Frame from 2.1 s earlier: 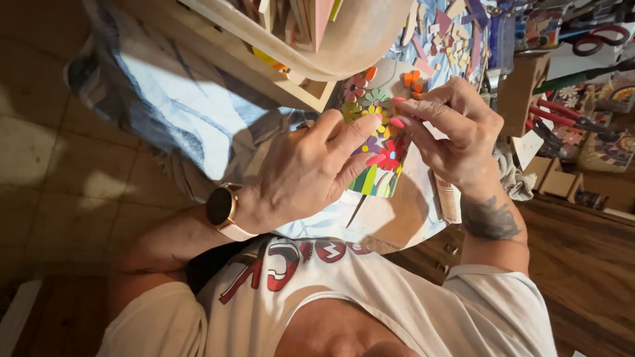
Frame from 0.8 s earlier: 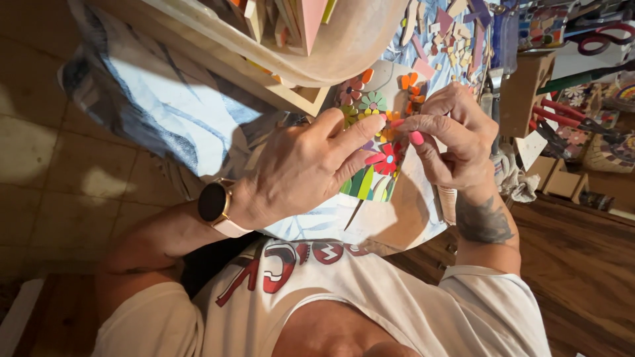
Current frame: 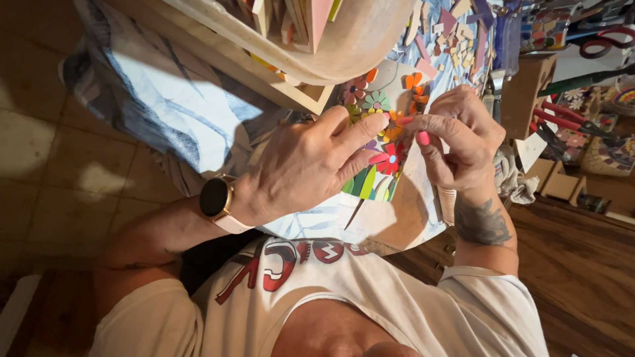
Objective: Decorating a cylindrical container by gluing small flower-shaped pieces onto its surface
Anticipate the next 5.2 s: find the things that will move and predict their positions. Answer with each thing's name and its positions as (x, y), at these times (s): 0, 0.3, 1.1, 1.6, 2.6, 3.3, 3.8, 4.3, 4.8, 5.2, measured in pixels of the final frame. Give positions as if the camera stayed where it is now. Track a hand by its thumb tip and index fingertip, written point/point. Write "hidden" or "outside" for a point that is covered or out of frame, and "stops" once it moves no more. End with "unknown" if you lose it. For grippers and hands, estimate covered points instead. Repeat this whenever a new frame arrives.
light orange petal piece: (393, 116) (393, 116) (391, 116) hidden hidden (407, 121) (407, 121) (407, 121) (400, 117) (397, 116)
left hand: (375, 153)/(384, 120) (376, 153)/(386, 121) (376, 157)/(382, 121) (382, 157)/(380, 117) (374, 154)/(381, 122) (357, 222)/(361, 170) (375, 303)/(419, 297) (366, 218)/(368, 174) (361, 204)/(365, 170) (360, 200)/(362, 163)
right hand: (423, 128)/(407, 118) (419, 130)/(404, 120) (421, 127)/(402, 117) (417, 129)/(398, 115) (425, 120)/(412, 106) (489, 191)/(536, 113) (475, 237)/(441, 203) (429, 138)/(419, 128) (427, 136)/(411, 123) (437, 119)/(427, 100)

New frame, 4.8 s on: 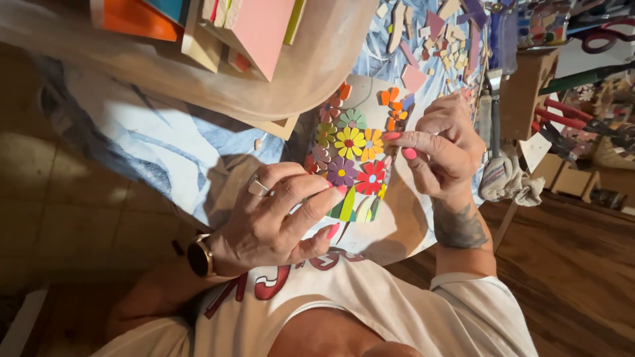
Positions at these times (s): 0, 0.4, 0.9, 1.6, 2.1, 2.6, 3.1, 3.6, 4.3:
left hand: (334, 232)/(340, 194) (330, 231)/(336, 187) (332, 222)/(337, 182) (331, 222)/(338, 182) (332, 222)/(337, 182) (333, 221)/(339, 183) (334, 217)/(338, 183) stops
right hand: (407, 154)/(392, 138) (418, 135)/(408, 113) (396, 134)/(382, 115) (388, 131)/(380, 113) (387, 129)/(381, 115) stops

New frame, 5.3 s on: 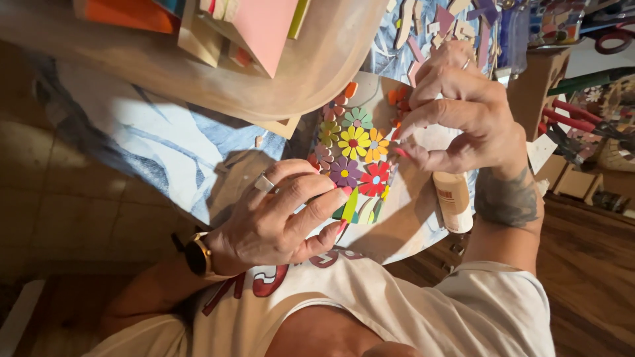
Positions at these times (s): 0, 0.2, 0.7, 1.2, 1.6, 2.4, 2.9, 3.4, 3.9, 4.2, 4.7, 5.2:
right hand: (401, 146)/(400, 132) (398, 144)/(394, 129) (395, 141)/(393, 131) (395, 142)/(390, 130) (392, 144)/(390, 130) (400, 165)/(410, 151) (389, 163)/(397, 149) (386, 164)/(396, 150) (385, 162)/(397, 149) (406, 154)/(409, 146) (389, 149)/(395, 139) (391, 150)/(395, 139)

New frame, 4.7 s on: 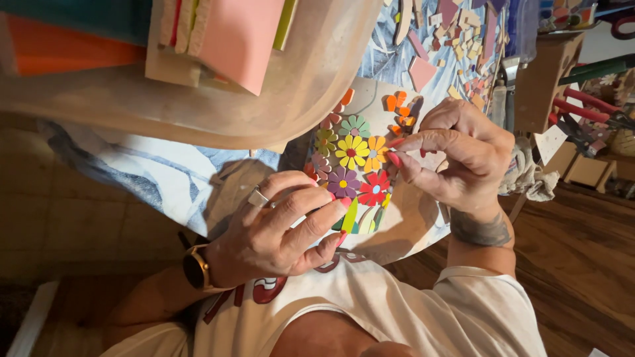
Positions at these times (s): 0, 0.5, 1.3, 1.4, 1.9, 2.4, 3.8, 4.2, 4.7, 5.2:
right hand: (394, 154)/(400, 143) (395, 155)/(399, 143) (407, 165)/(404, 154) (406, 168)/(402, 150) (404, 167)/(401, 150) (414, 171)/(401, 152) (414, 228)/(364, 145) (434, 173)/(464, 140) (408, 237)/(394, 167) (393, 168)/(405, 152)

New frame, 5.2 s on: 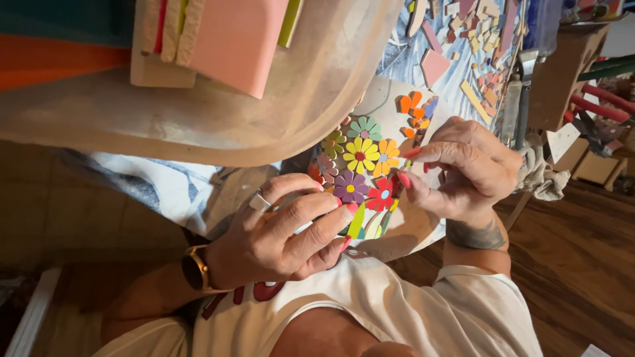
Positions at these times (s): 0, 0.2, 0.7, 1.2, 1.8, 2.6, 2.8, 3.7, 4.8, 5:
left hand: (347, 239)/(350, 206) (345, 238)/(350, 207) (344, 239)/(349, 208) (347, 241)/(348, 208) (329, 319)/(324, 272) (279, 205)/(251, 191) (294, 158)/(255, 147) (284, 201)/(291, 177) unknown
right hand: (402, 170)/(415, 153) (399, 169)/(412, 155) (399, 173)/(410, 157) (439, 181)/(426, 172) (460, 206)/(436, 214) (438, 227)/(419, 235) (434, 229)/(416, 237) (439, 250)/(421, 253) (456, 264)/(432, 266) (458, 260)/(435, 261)

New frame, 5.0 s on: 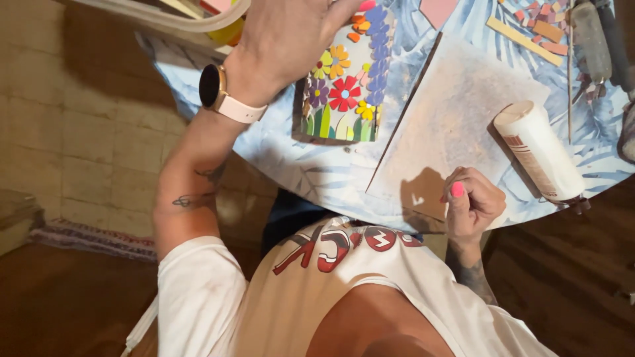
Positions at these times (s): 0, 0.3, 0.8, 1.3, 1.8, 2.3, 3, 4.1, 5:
right hand: (454, 185)/(445, 201) (458, 181)/(446, 198) (457, 106)/(466, 131) (367, 47)/(373, 24) (366, 29)/(372, 25) (518, 45)/(542, 54) (394, 193)/(388, 186) (418, 219)/(404, 229) (447, 225)/(429, 234)

